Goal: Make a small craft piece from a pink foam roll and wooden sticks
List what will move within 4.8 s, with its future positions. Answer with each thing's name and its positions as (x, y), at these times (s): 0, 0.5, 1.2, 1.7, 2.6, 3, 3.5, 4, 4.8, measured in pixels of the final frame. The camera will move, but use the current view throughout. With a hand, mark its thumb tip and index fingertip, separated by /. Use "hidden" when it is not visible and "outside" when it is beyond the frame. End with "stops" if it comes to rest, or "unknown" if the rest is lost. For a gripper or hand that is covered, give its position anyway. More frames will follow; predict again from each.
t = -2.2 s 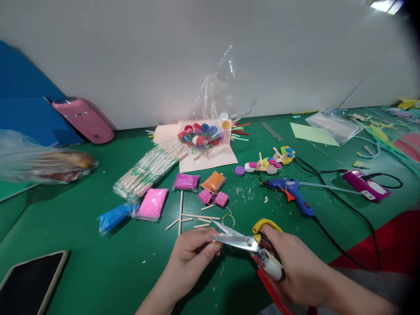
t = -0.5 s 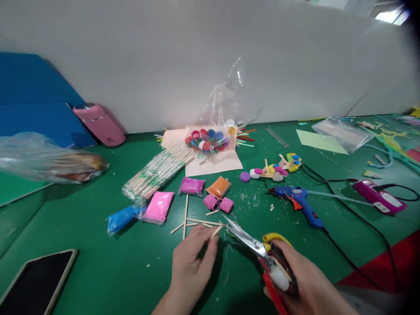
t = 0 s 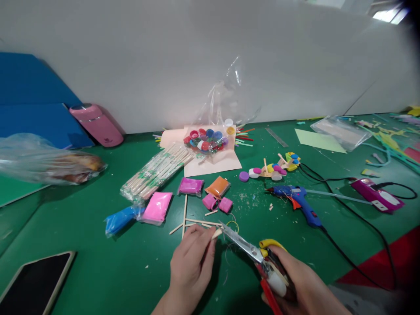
scissors with red and yellow handles: (265, 264) (270, 248) (280, 255) (280, 258) (280, 258) (281, 259) (283, 262) (280, 257) (283, 261)
bunch of short wooden sticks: (217, 234) (216, 232) (220, 237) (221, 239) (221, 240) (221, 240) (223, 245) (219, 238) (224, 243)
left hand: (209, 241)/(220, 226) (216, 233)/(218, 241) (219, 238)/(220, 249) (221, 239)/(223, 251) (221, 240)/(223, 250) (221, 241)/(224, 249) (223, 245)/(224, 259) (218, 240)/(221, 249) (223, 244)/(224, 263)
right hand: (261, 283)/(252, 250) (264, 263)/(259, 244) (282, 272)/(276, 258) (283, 273)/(276, 260) (284, 275)/(275, 258) (286, 276)/(280, 266) (283, 276)/(287, 275) (279, 279)/(277, 264) (276, 279)/(284, 270)

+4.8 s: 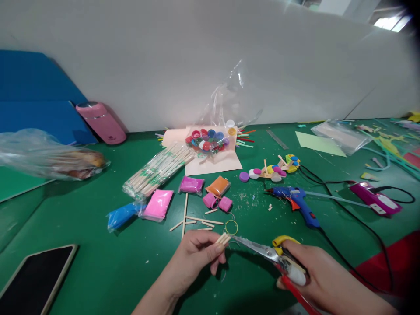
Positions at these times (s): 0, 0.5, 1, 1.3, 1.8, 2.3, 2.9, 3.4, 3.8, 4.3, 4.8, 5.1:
scissors with red and yellow handles: (281, 260) (280, 237) (281, 233) (281, 233) (281, 233) (281, 233) (281, 233) (276, 235) (278, 233) (267, 244) stops
bunch of short wooden sticks: (223, 241) (220, 235) (230, 246) (231, 256) (232, 248) (230, 228) (235, 227) (229, 218) (219, 217) (213, 222) (217, 225) (219, 226)
left hand: (222, 241)/(222, 260) (219, 238)/(221, 245) (230, 247)/(229, 257) (233, 258)/(236, 270) (233, 249)/(237, 257) (232, 229)/(234, 235) (239, 228)/(240, 237) (229, 216)/(229, 226) (219, 215)/(219, 224) (215, 222)/(217, 220) (219, 228)/(221, 220) (218, 229)/(223, 221)
right hand: (273, 277)/(282, 269) (280, 247)/(278, 236) (263, 247)/(254, 238) (232, 254)/(230, 260) (245, 231)/(246, 246) (290, 210)/(290, 208) (234, 222)/(236, 232) (291, 248)/(281, 233) (298, 256)/(283, 230) (276, 270)/(263, 233) stops

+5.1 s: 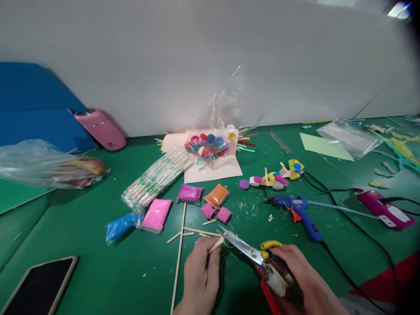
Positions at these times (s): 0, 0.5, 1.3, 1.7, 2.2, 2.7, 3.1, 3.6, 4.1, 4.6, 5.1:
scissors with red and yellow handles: (266, 265) (269, 260) (292, 267) (292, 267) (292, 267) (292, 267) (285, 262) (295, 262) (267, 271) (265, 267) (268, 273)
bunch of short wooden sticks: (217, 244) (215, 241) (230, 243) (214, 237) (214, 237) (218, 239) (222, 239) (222, 247) (217, 243) (226, 243) (225, 247)
short wooden stick: hidden hidden (239, 246) (232, 248) (238, 258) (244, 269) stops
left hand: (216, 247)/(220, 239) (214, 242)/(217, 246) (229, 241)/(233, 253) (215, 235)/(224, 245) (214, 233)/(223, 234) (220, 235)/(223, 235) (224, 235)/(226, 237) (224, 241)/(222, 241) (218, 236)/(218, 240) (227, 242)/(229, 253) (224, 245)/(224, 245)
right hand: (276, 289)/(262, 251) (276, 277)/(268, 252) (241, 248)/(236, 245) (230, 230)/(233, 243) (238, 256)/(239, 267) (263, 253)/(262, 257) (301, 266)/(297, 255) (306, 283)/(291, 252) (260, 296)/(261, 245) (257, 292)/(259, 242) (268, 299)/(260, 247)

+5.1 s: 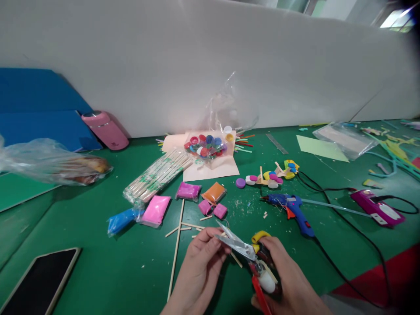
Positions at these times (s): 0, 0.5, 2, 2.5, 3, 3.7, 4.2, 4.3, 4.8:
scissors with red and yellow handles: (258, 261) (257, 261) (261, 264) (260, 265) (259, 266) (260, 268) (262, 270) (262, 270) (263, 262)
bunch of short wooden sticks: (219, 236) (219, 238) (214, 240) (213, 243) (213, 245) (212, 248) (214, 249) (214, 249) (214, 242)
left hand: (217, 235)/(217, 235) (218, 236)/(217, 235) (216, 232)/(216, 239) (216, 239)/(217, 239) (218, 239)/(218, 241) (219, 242)/(218, 246) (222, 242)/(220, 246) (222, 241)/(220, 246) (220, 236)/(218, 244)
right hand: (259, 288)/(252, 239) (258, 290)/(249, 242) (253, 285)/(255, 264) (254, 287)/(253, 260) (254, 286)/(253, 261) (251, 291)/(253, 262) (253, 278)/(253, 266) (253, 276)/(254, 265) (254, 281)/(258, 260)

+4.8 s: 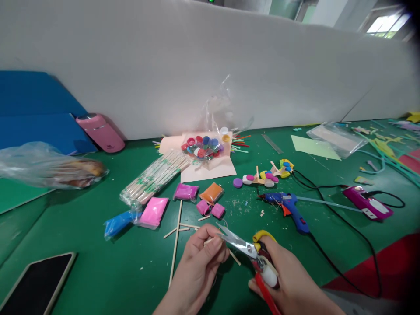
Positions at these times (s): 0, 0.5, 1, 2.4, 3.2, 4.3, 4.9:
scissors with red and yellow handles: (260, 258) (259, 264) (259, 269) (269, 245) stops
blue hot glue gun: (287, 203) (287, 203) (287, 203) (287, 203) (287, 203) (287, 203) (298, 194)
bunch of short wooden sticks: (212, 241) (212, 244) (213, 247) (234, 257) (219, 233) (206, 214) (208, 220)
left hand: (217, 234)/(216, 242) (217, 240)/(216, 244) (221, 242)/(219, 248) (231, 256)/(231, 253) (216, 229)/(219, 231) (203, 210)/(206, 214) (205, 217)/(208, 217)
right hand: (252, 277)/(255, 258) (249, 285)/(254, 264) (247, 284)/(251, 267) (260, 262)/(250, 244) (223, 247)/(225, 253) (285, 229)/(287, 220) (297, 207)/(291, 205)

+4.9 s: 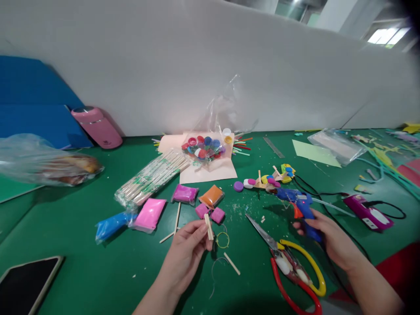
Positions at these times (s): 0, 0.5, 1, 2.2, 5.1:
blue hot glue gun: (301, 202) (266, 227) (262, 226) (264, 229) (269, 251)
left hand: (205, 224)/(208, 224) (201, 225)/(203, 227) stops
right hand: (299, 215)/(292, 212) (265, 250)/(257, 227) (261, 249)/(256, 231) (262, 251)/(255, 234) (270, 268)/(261, 258)

